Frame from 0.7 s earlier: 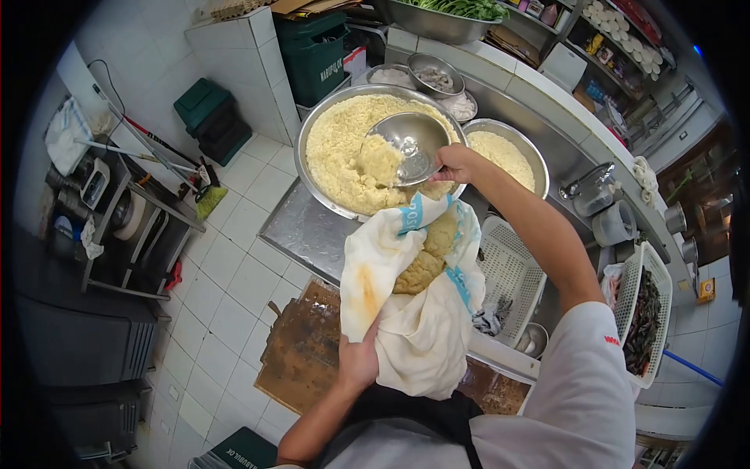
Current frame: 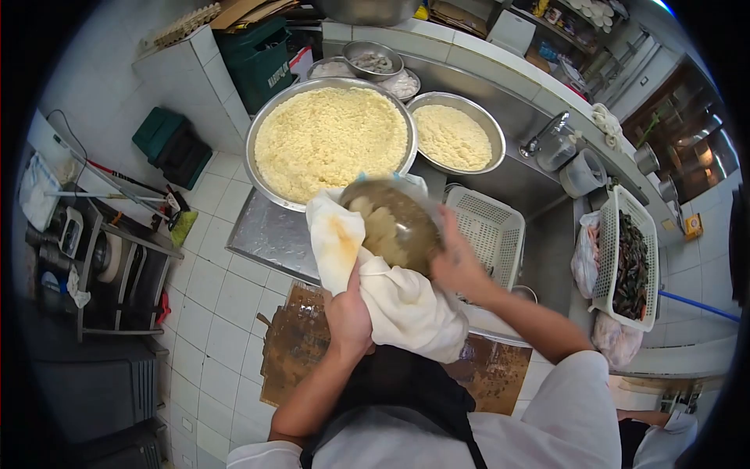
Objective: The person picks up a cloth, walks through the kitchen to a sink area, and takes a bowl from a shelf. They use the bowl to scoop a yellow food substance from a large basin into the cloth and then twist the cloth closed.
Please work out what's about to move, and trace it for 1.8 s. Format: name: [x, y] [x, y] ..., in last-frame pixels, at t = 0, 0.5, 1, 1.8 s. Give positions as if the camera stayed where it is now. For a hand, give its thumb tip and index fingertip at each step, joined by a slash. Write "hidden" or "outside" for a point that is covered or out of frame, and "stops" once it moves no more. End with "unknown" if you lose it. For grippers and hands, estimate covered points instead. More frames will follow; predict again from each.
small steel bowl: [393, 225] [412, 193] [352, 105] [357, 127]
white cloth with blue print: [387, 276] [372, 283] stops
left hand: [342, 261]/[343, 252] [326, 283]/[323, 268] [335, 303]/[330, 285] [329, 303]/[321, 279]
right hand: [439, 246]/[439, 203] [446, 224]/[457, 178] [379, 100]/[390, 97] [422, 200]/[432, 189]

